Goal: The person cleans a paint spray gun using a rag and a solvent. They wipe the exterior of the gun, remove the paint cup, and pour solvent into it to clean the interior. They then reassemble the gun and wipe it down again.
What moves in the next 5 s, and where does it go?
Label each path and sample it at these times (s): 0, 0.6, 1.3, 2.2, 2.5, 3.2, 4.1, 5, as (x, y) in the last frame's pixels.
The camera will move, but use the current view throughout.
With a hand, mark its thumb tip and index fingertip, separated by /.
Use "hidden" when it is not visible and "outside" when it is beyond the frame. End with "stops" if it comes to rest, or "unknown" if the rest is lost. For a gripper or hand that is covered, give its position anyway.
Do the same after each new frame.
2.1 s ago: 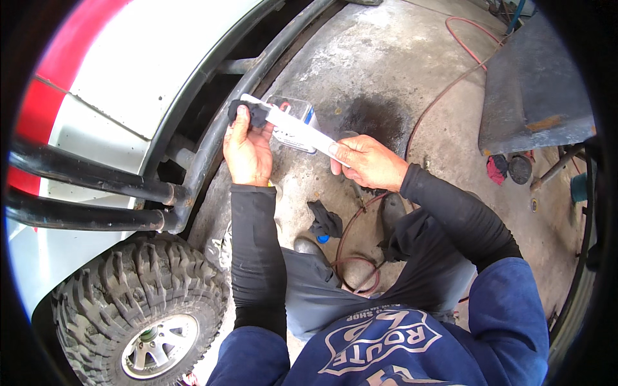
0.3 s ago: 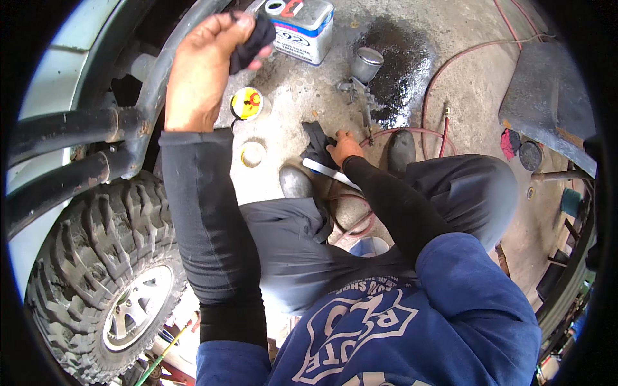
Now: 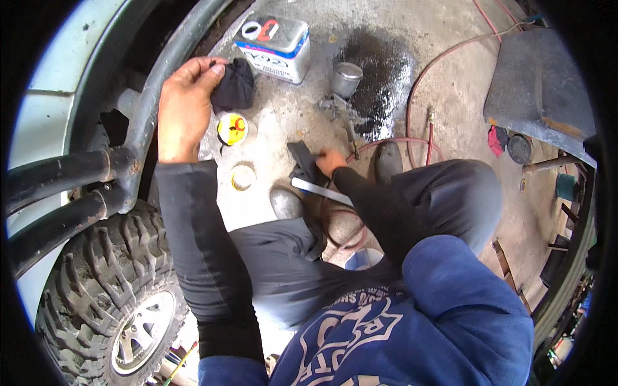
small black rag: (233, 85) (289, 163) stops
dark grey rag: (305, 162) (297, 111) (260, 83) (248, 85) (270, 68) (313, 56) (270, 70) (381, 80)
rectangular metal solvent can: (274, 48) (274, 48) (274, 48) (274, 43) (297, 27) (348, 27) (298, 27) (282, 28)
left hand: (221, 68)/(224, 67) (260, 127)/(254, 98) (239, 64)/(243, 71) (235, 73)/(237, 71) (254, 63)/(251, 63) (303, 46)/(307, 49) (254, 63)/(258, 63) (351, 78)/(339, 64)
right hand: (317, 159)/(319, 156) (316, 89)/(307, 87) (282, 90)/(281, 84) (283, 52)/(276, 17) (315, 30)/(282, 13) (356, 28)/(324, 22) (319, 32)/(286, 14) (376, 72)/(375, 67)

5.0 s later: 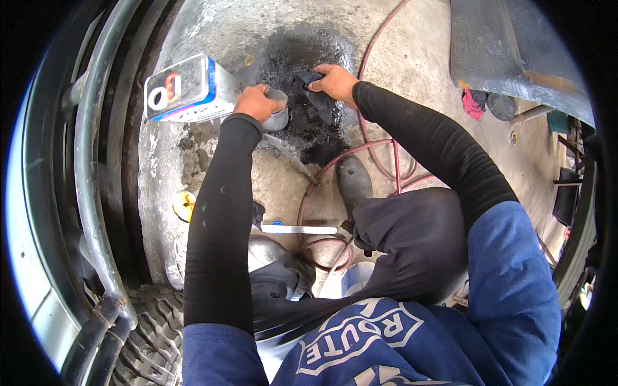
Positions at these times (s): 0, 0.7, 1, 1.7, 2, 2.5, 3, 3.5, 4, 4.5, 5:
dark grey rag: (315, 92) (327, 99) (300, 70) (248, 74) (283, 93) (292, 90) (287, 90) (275, 91) (297, 97) (239, 120) (245, 116)
round metal paint cup lid: (275, 98) (261, 89) (242, 95) (228, 112) (246, 118) (249, 119) (237, 117) (242, 116) (253, 122) (235, 134) (244, 133)
left hand: (280, 103)/(264, 88) (275, 93)/(257, 76) (262, 106)/(236, 81) (264, 120)/(222, 79) (288, 139)/(230, 76) (294, 142)/(234, 66) (287, 143)/(218, 71) (288, 142)/(214, 68) (294, 147)/(232, 69) (282, 149)/(214, 72) (280, 145)/(219, 75)
right hand: (305, 87)/(303, 77) (316, 76)/(315, 73) (294, 54)/(291, 45) (255, 88)/(270, 72) (258, 65)/(277, 62) (264, 64)/(282, 56) (262, 72)/(280, 59) (259, 95)/(282, 77) (274, 76)/(279, 57) (269, 140)/(252, 130) (272, 116)/(256, 111)

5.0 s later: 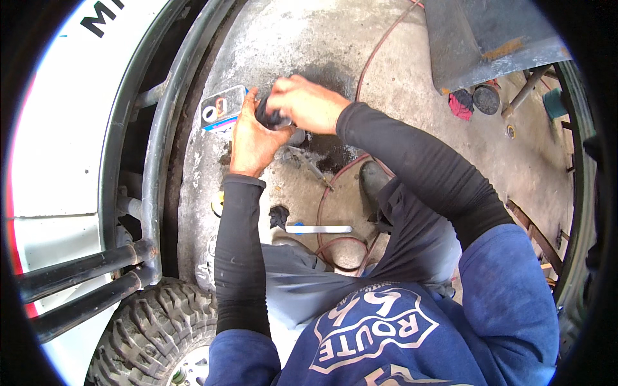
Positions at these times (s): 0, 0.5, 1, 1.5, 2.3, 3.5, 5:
dark grey rag: (269, 112) (263, 101) (265, 104) (273, 81) (321, 48) (285, 92) (295, 78)
round metal paint cup lid: (268, 119) (265, 114) (261, 111) (255, 101) (315, 115) (283, 104) (261, 99)
left hand: (291, 129)/(255, 90) (237, 98)/(265, 89) (239, 104)/(254, 91) (234, 100)/(247, 90) (313, 131)/(307, 89) (258, 88)/(290, 88) (235, 90)/(271, 95)
right hand: (286, 112)/(276, 110) (277, 108)/(261, 100) (269, 105)/(260, 96) (275, 96)/(266, 77) (317, 49)/(315, 32) (290, 87)/(283, 75) (289, 78)/(280, 65)

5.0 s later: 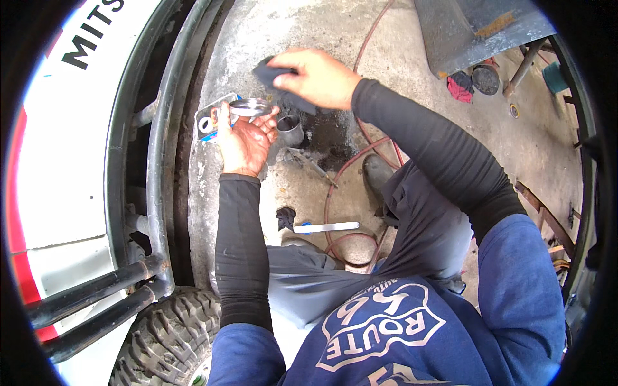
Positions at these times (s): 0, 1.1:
dark grey rag: (279, 83) (264, 96)
left hand: (223, 102)/(260, 101) (213, 109)/(258, 103)
right hand: (272, 84)/(262, 71) (269, 104)/(265, 92)

